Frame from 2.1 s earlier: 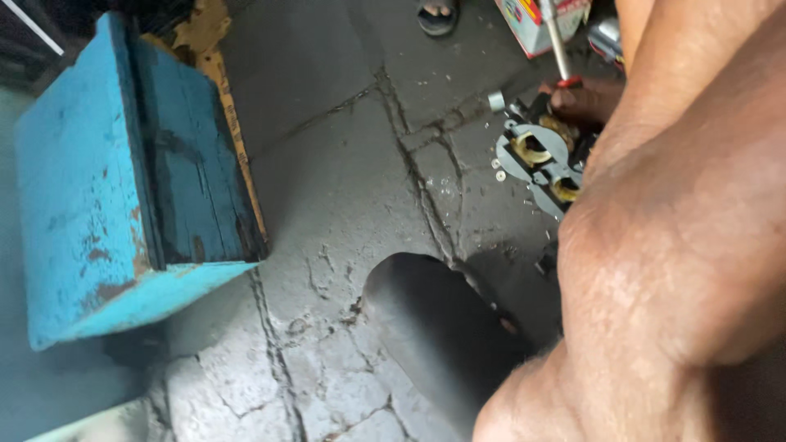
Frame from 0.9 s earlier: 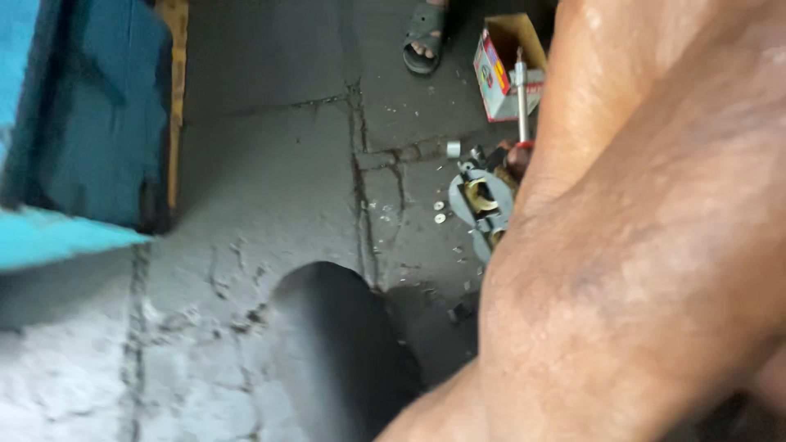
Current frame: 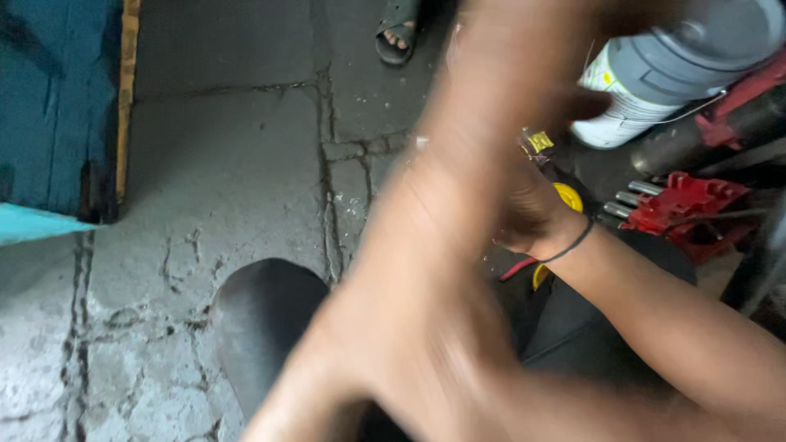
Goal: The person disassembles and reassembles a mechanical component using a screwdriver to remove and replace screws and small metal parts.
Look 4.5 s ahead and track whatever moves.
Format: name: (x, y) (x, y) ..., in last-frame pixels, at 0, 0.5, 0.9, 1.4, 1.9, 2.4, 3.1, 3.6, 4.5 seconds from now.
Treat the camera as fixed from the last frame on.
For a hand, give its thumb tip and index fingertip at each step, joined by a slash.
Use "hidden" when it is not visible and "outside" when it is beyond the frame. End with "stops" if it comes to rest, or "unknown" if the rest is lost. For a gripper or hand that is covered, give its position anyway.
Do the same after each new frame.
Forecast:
black valve assembly with gears: (429, 213) (421, 181) (366, 152) (304, 147) (320, 156) (325, 157) (317, 154) (326, 159) (332, 165)
red and black screwdriver: (475, 138) (465, 102) (448, 126) (446, 169) (429, 185) (412, 191) (422, 182) (412, 185) (411, 192)
left hand: (582, 317)/(584, 184) (403, 114)/(430, 144) (360, 112)/(378, 120) (293, 114)/(312, 122) (301, 115)/(327, 128) (309, 115)/(332, 128) (307, 119)/(317, 120) (288, 109)/(328, 125) (310, 119)/(322, 126)
right hand: (479, 153)/(452, 154) (423, 127)/(438, 124) (433, 155)/(440, 152) (454, 191)/(454, 161) (441, 203)/(441, 173) (425, 206)/(423, 176) (436, 201)/(437, 169) (427, 204)/(426, 171) (427, 208)/(423, 178)

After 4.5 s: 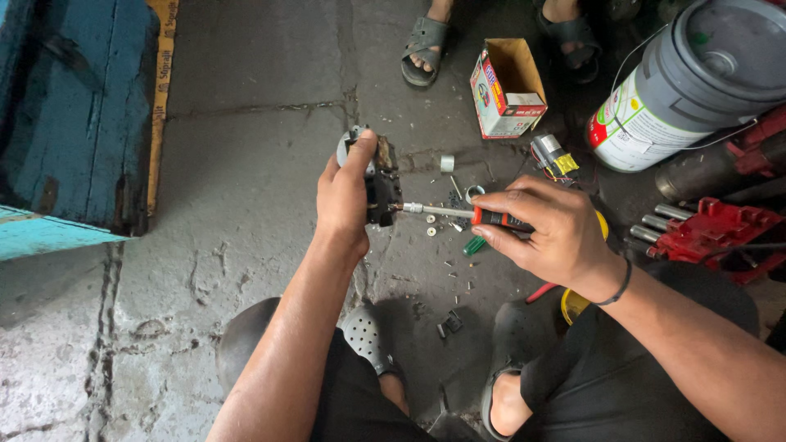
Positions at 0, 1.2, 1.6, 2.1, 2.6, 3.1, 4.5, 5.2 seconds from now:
black valve assembly with gears: (379, 182) (382, 199) (380, 186) (391, 182) (390, 187) (395, 186) (387, 181) (369, 174)
red and black screwdriver: (464, 214) (470, 223) (458, 226) (472, 230) (475, 199) (469, 203) (465, 212) (492, 178)
left hand: (364, 137)/(369, 143) (396, 159)/(378, 176) (397, 155)/(356, 170) (392, 146)/(372, 159) (370, 138)/(385, 160) (383, 140)/(390, 172) (400, 156)/(380, 172) (337, 133)/(365, 149)
right hand: (478, 230)/(478, 200) (468, 253)/(463, 221) (465, 259)/(457, 230) (458, 260)/(454, 250) (476, 222)/(475, 200) (472, 226)/(469, 204) (469, 238)/(469, 216) (490, 216)/(486, 195)

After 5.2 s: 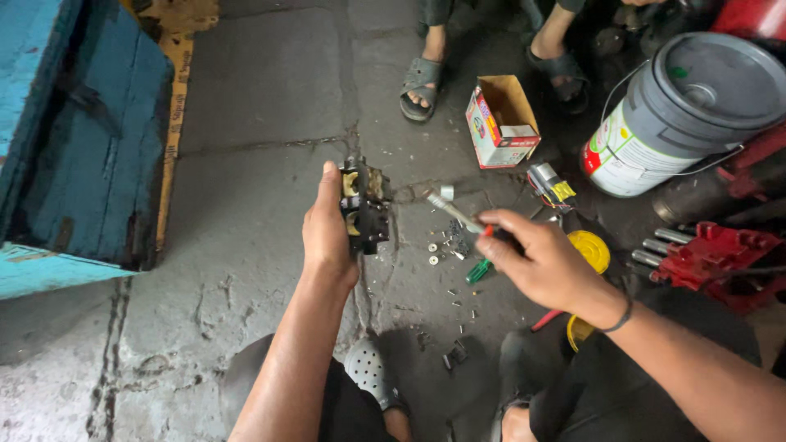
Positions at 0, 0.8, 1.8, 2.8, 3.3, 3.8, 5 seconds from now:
black valve assembly with gears: (364, 206) (386, 180) (448, 222) (388, 212) (362, 203) (366, 218) (402, 212)
red and black screwdriver: (474, 226) (484, 220) (514, 202) (462, 320) (466, 314) (488, 315) (488, 315)
left hand: (332, 169)/(359, 183) (398, 213)/(346, 141) (439, 240)/(441, 179) (376, 178)/(387, 179) (342, 184)/(364, 182) (334, 199)/(366, 206) (373, 185)/(407, 188)
right hand: (482, 245)/(477, 224) (487, 242)/(473, 232) (484, 207)/(476, 213) (477, 327)/(475, 325) (483, 319)/(483, 318) (503, 261)/(506, 235) (531, 161)/(523, 157)

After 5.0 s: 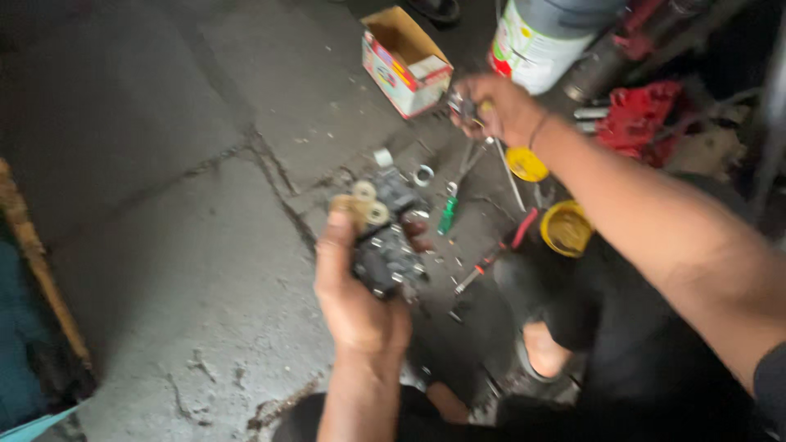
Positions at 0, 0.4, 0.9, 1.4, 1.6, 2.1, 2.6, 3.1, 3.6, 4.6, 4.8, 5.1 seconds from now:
black valve assembly with gears: (382, 230) (370, 236) (391, 226) (392, 221) (388, 222) (382, 227) (374, 226) (366, 224) (373, 235) (358, 243) stops
small black square cover: (465, 108) (474, 185) (437, 170) (428, 182) (425, 185) (416, 200) (407, 206) (394, 211) (402, 223) (388, 231) stops
left hand: (334, 216)/(373, 196) (325, 228)/(365, 201) (349, 215)/(382, 192) (349, 207)/(384, 183) (342, 209)/(375, 189) (336, 215)/(367, 195) (331, 213)/(358, 195) (321, 215)/(347, 195) (333, 231)/(359, 214) (320, 240)/(341, 222) (314, 244)/(336, 226) (341, 252)/(334, 239)
right hand: (468, 91)/(456, 88) (466, 149)/(445, 172) (437, 176)/(430, 158) (425, 188)/(407, 168) (422, 186)/(409, 175) (411, 194)/(405, 194) (412, 202)/(402, 190) (423, 191)/(410, 186) (450, 191)/(438, 188) (613, 4)/(511, 48) outside/(530, 11) (515, 78)/(490, 103)

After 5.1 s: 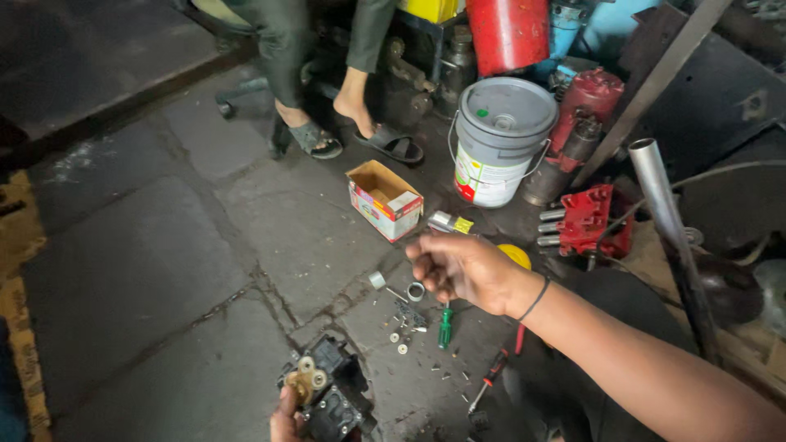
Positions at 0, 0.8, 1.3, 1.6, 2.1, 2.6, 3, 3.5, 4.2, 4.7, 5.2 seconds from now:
black valve assembly with gears: (324, 388) (305, 394) (303, 386) (291, 388) (265, 406) (257, 395) (254, 394) (260, 383) (293, 370) (305, 350) (303, 358)
small black square cover: (352, 372) (331, 377) (330, 367) (321, 369) (297, 392) (292, 381) (288, 381) (292, 369) (319, 354) hidden hidden
left hand: (303, 399)/(298, 384) (261, 394)/(284, 374) (258, 390)/(281, 367) (246, 388)/(266, 367) (224, 396)/(243, 370) (221, 392)/(241, 366) (219, 391)/(239, 363) (224, 386)/(244, 355) (254, 368)/(270, 345) (268, 343)/(288, 328) (267, 347)/(289, 334)
right hand: (427, 239)/(414, 257) (405, 261)/(397, 274) (397, 265)/(391, 277) (463, 198)/(451, 208) (529, 317)/(529, 316) (530, 296)/(514, 315) (540, 301)/(511, 312) (527, 340)/(514, 331) (512, 294)/(502, 295) (471, 233)/(450, 234) (404, 302)/(389, 280)

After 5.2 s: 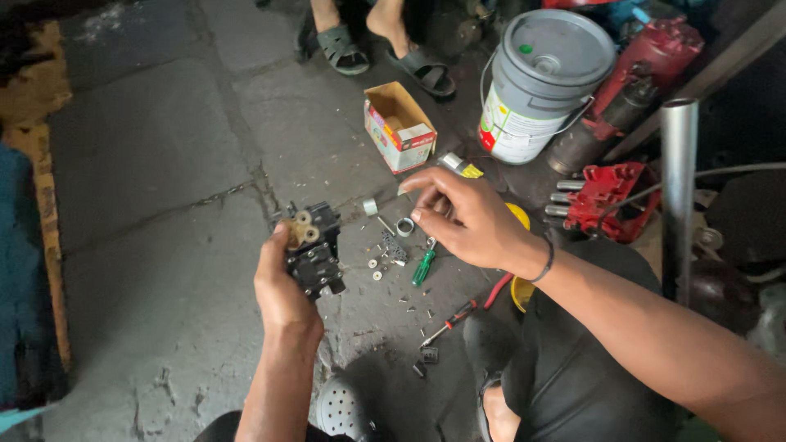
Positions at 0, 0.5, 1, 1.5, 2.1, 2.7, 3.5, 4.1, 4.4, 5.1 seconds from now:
black valve assembly with gears: (311, 248) (318, 249) (343, 254) (359, 247) stops
left hand: (279, 229)/(302, 224) (283, 227)/(309, 221) (318, 233)/(347, 233) (361, 259)/(363, 233) (363, 259)/(363, 235) (366, 260)/(363, 237) (365, 259)/(364, 236) (367, 259)/(364, 237) (358, 255)/(356, 236) (347, 255)/(351, 243)
right hand: (416, 214)/(405, 188) (408, 250)/(387, 214) (397, 296)/(371, 237) (396, 292)/(375, 232) (390, 288)/(375, 234) (380, 286)/(373, 242) (391, 268)/(375, 215) (388, 270)/(363, 222) (385, 257)/(358, 221) (422, 194)/(409, 202)

